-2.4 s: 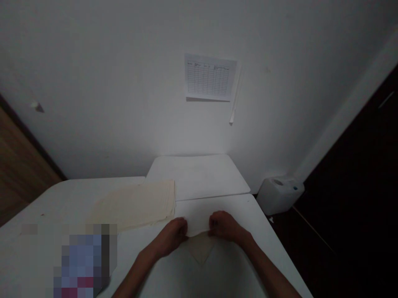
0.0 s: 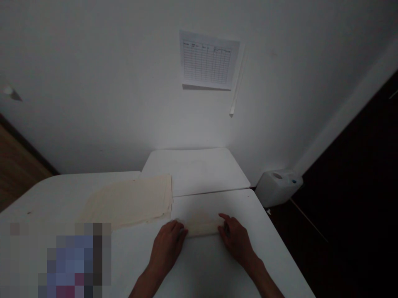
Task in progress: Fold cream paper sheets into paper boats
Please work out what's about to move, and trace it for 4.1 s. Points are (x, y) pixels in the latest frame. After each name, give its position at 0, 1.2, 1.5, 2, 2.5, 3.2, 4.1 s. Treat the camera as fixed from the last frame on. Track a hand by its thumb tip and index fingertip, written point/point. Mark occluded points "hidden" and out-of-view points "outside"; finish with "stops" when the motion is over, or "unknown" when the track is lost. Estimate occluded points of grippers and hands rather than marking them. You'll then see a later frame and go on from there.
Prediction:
left hand: (185, 230)/(184, 232) (184, 227)/(184, 228) (184, 227)/(185, 228) (184, 227)/(185, 229) (182, 240)/(191, 233) (185, 250)/(197, 237) (192, 230)/(197, 229)
right hand: (221, 227)/(220, 215) (221, 228)/(220, 215) (221, 227)/(220, 214) (204, 242)/(197, 238) (204, 243)/(198, 237) (204, 243)/(197, 236) (209, 242)/(203, 234)

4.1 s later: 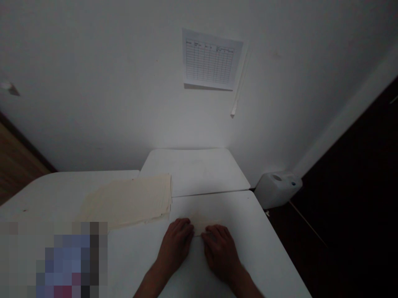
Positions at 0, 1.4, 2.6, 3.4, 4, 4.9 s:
left hand: (190, 232)/(195, 230) (192, 232)/(195, 228) (185, 254)/(199, 239) (173, 255)/(180, 240) (174, 255)/(180, 239) (189, 259)/(194, 233)
right hand: (207, 244)/(201, 236) (225, 238)/(220, 231) (206, 241)/(200, 234) (206, 241)/(200, 233) (206, 241)/(200, 234) (212, 250)/(210, 227)

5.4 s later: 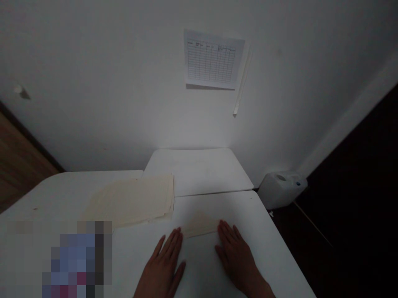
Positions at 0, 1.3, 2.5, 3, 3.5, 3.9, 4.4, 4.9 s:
left hand: (185, 263)/(187, 236) (191, 243)/(194, 233) (183, 236)/(188, 226) (179, 249)/(189, 244) (182, 252)/(188, 251) (185, 245)/(186, 251) (183, 245)/(184, 243) (179, 245)/(181, 244)
right hand: (218, 247)/(217, 225) (219, 240)/(219, 224) (214, 224)/(213, 223) (219, 232)/(214, 234) (205, 243)/(203, 245) (201, 248)/(197, 251) (196, 260)/(191, 258) (196, 261)/(188, 255)

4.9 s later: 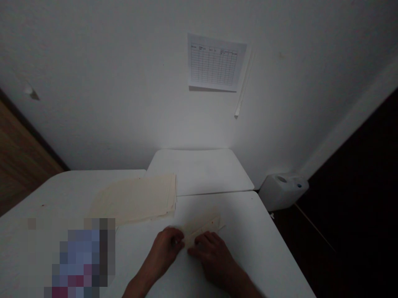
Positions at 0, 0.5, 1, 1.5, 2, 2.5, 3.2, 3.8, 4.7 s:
folded cream paper sheet: (199, 228) (199, 227) (199, 228) (199, 228) (198, 228) (199, 229) (202, 234) (199, 223) (196, 217)
left hand: (181, 243)/(183, 242) (180, 249)/(185, 248) (175, 261)/(187, 250) (174, 260)/(181, 246) (175, 261)/(184, 246) (175, 259)/(183, 246) (197, 254)/(204, 248) (210, 244)/(212, 239) (210, 231)/(211, 237)
right hand: (197, 258)/(190, 253) (197, 259)/(186, 250) (196, 259)/(185, 249) (195, 259)/(186, 249) (196, 258)/(187, 250) (201, 261)/(192, 254) (220, 224)/(214, 210) (217, 226)/(214, 211) (229, 234)/(222, 232)

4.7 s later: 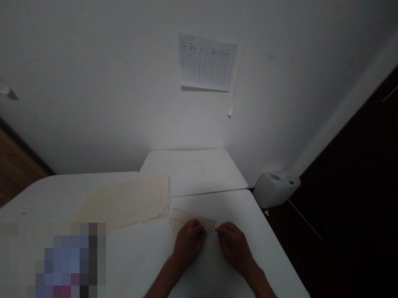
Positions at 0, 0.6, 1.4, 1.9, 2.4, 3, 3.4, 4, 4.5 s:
folded cream paper sheet: (189, 219) (189, 219) (191, 222) (192, 222) (191, 223) (188, 234) (189, 236) (190, 239) (194, 237)
left hand: (203, 232)/(205, 237) (202, 232)/(205, 237) (196, 249)/(209, 239) (197, 249)/(208, 240) (196, 249)/(208, 238) (165, 231)/(166, 215) (170, 231)/(174, 223) (165, 236)/(176, 237) (185, 246)/(191, 236)
right hand: (222, 234)/(215, 232) (216, 243)/(208, 238) (216, 243)/(206, 233) (217, 241)/(212, 231) (216, 243)/(208, 233) (209, 229)/(209, 211) (208, 229)/(204, 221) (210, 228)/(204, 229) (210, 230)/(205, 229)

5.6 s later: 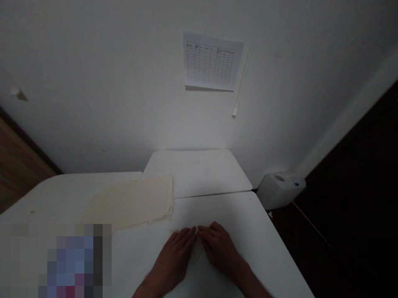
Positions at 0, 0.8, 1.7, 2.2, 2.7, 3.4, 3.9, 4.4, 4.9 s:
folded cream paper sheet: (197, 244) (191, 242) (198, 240) (198, 240) (204, 229) (209, 226) (202, 227) (199, 223) (200, 223)
left hand: (184, 253)/(200, 235) (183, 249)/(181, 235) (186, 237)/(191, 232) (184, 237)/(186, 227) (188, 226)/(190, 225) (198, 237)/(201, 238) (192, 232)/(191, 224) (192, 231)/(191, 232) (186, 244)/(196, 238)
right hand: (204, 240)/(195, 235) (205, 245)/(195, 236) (215, 233)/(212, 228) (213, 230)/(208, 222) (220, 219)/(220, 222) (221, 232)/(222, 234) (211, 235)/(203, 232) (204, 234)/(199, 232) (200, 232)/(200, 234)

